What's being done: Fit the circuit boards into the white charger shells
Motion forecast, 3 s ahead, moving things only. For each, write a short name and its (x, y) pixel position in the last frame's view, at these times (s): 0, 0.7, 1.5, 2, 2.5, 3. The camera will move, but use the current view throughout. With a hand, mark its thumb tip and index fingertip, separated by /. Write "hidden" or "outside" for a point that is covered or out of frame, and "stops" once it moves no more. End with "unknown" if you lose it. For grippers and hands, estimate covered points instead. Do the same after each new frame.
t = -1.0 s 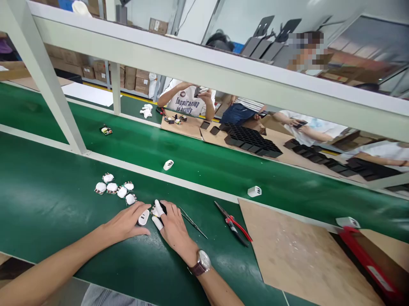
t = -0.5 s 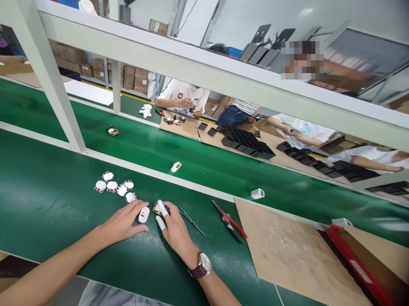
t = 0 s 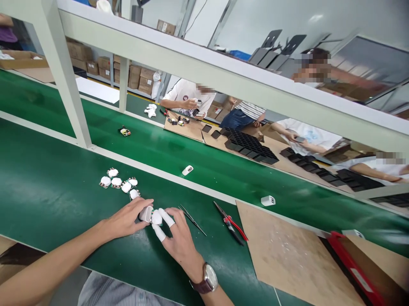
white charger shell: (146, 214) (147, 216) (147, 221) (148, 222) (149, 221) (153, 220)
left hand: (147, 221)/(153, 201) (145, 223)/(155, 203) (143, 229)/(153, 207) (142, 231)/(153, 209) (142, 230)/(153, 210) (149, 227)/(155, 224)
right hand: (160, 222)/(159, 210) (159, 226)/(153, 215) (151, 227)/(146, 219) (151, 227)/(148, 219) (150, 227)/(149, 216) (166, 214)/(163, 202)

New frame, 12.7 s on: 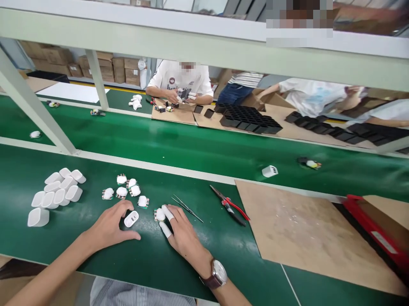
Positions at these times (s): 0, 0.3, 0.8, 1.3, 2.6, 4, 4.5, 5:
white charger shell: (131, 218) (125, 228) (113, 228) (111, 226) (105, 230) (142, 157) stops
white-topped circuit board: (160, 215) (158, 219) (152, 224) (150, 225) (147, 222) hidden hidden hidden
white-topped circuit board: (143, 201) (143, 201) (143, 201) (143, 201) (143, 201) (148, 211) (150, 211) (152, 208)
white-topped circuit board: (35, 134) (35, 134) (35, 134) (35, 134) (35, 134) (100, 146) (113, 175) (113, 175)
left hand: (136, 233)/(134, 211) (134, 233)/(141, 214) (138, 232)/(142, 215) (137, 230)/(142, 214) (135, 233)/(140, 212) (109, 147)/(107, 144) (96, 180)/(94, 173) (120, 215)/(123, 213)
right hand: (164, 221)/(160, 205) (160, 226)/(156, 211) (154, 233)/(143, 221) (152, 232)/(141, 227) (139, 231)/(133, 217) (153, 215)/(149, 210) (153, 216)/(147, 204) (155, 216)/(150, 203)

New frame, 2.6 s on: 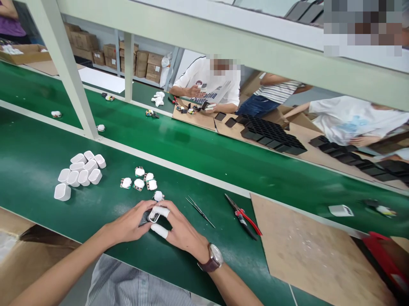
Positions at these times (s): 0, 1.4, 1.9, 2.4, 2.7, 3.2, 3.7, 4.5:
white charger shell: (153, 216) (185, 152) stops
white charger shell: hidden hidden hidden (151, 203) (160, 209) (152, 208) (154, 206) (158, 205)
white-topped circuit board: (158, 196) (164, 206) (164, 207) (167, 205) (173, 216) (162, 214) (160, 212) hidden
white-topped circuit board: (101, 128) (124, 135) (132, 164) stops
left hand: (150, 224)/(158, 205) (131, 137)/(129, 134) (120, 167)/(118, 160) (140, 205)/(143, 204) (154, 218)/(160, 199) (152, 215)/(161, 198) (153, 215)/(161, 199) (154, 214)/(158, 211)
right hand: (157, 223)/(153, 208) (168, 211)/(165, 205) (168, 212)/(164, 199) (171, 212)/(169, 199) (178, 223)/(174, 210) (173, 223)/(165, 202) (169, 219)/(161, 202) (165, 213)/(161, 200)

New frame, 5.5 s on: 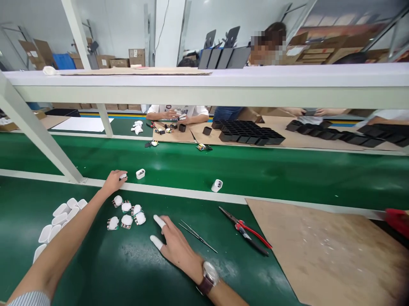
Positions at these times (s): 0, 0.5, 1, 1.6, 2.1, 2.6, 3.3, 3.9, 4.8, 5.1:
white charger shell: hidden (82, 207) (91, 207) (140, 242) (137, 244) (137, 247) stops
white-topped circuit board: (140, 218) (151, 234) (152, 235) (156, 236) (156, 239) (148, 247) (142, 248) stops
white-topped circuit board: (123, 176) (104, 216) stops
left hand: (128, 179)/(128, 173) (106, 217)/(106, 203) (97, 211)/(97, 212) (141, 252)/(144, 228) (144, 259)/(142, 227) (144, 254)/(143, 238) (143, 251)/(143, 240) (143, 254)/(145, 240) stops
right hand: (155, 236)/(153, 217) (150, 238)/(148, 225) (157, 252)/(153, 247) (161, 246)/(155, 235) (162, 246)/(155, 232) (154, 255)/(147, 241) (150, 257)/(141, 244) (148, 257)/(140, 254) (142, 257)/(134, 247) (143, 256)/(134, 249)

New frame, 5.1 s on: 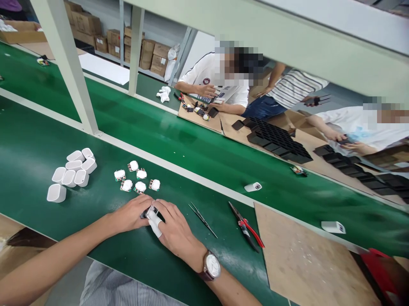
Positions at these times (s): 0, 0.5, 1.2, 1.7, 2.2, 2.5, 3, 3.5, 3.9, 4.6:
white charger shell: (151, 212) (150, 213) (152, 214) (152, 214) (151, 214) (152, 214) (154, 213) (158, 210) (162, 213) (145, 136)
metal tweezers: (203, 220) (203, 220) (174, 219) (170, 222) (169, 221) (171, 219) (171, 220) (203, 214) (207, 214) (207, 214)
left hand: (154, 220)/(158, 209) (153, 219)/(158, 209) (153, 223)/(155, 206) (154, 225)/(158, 206) (153, 226)/(156, 206) (153, 225)/(157, 205) (153, 224)/(157, 214) (150, 216)/(156, 215) (155, 211)/(156, 216) (128, 137)/(126, 127)
right hand: (155, 221)/(148, 213) (156, 226)/(148, 215) (189, 230)/(179, 220) (182, 232)/(179, 241) (172, 222)/(168, 225) (171, 220)/(166, 222) (171, 219)/(171, 230) (204, 214)/(202, 209) (172, 204)/(169, 191) (165, 198)/(159, 186)

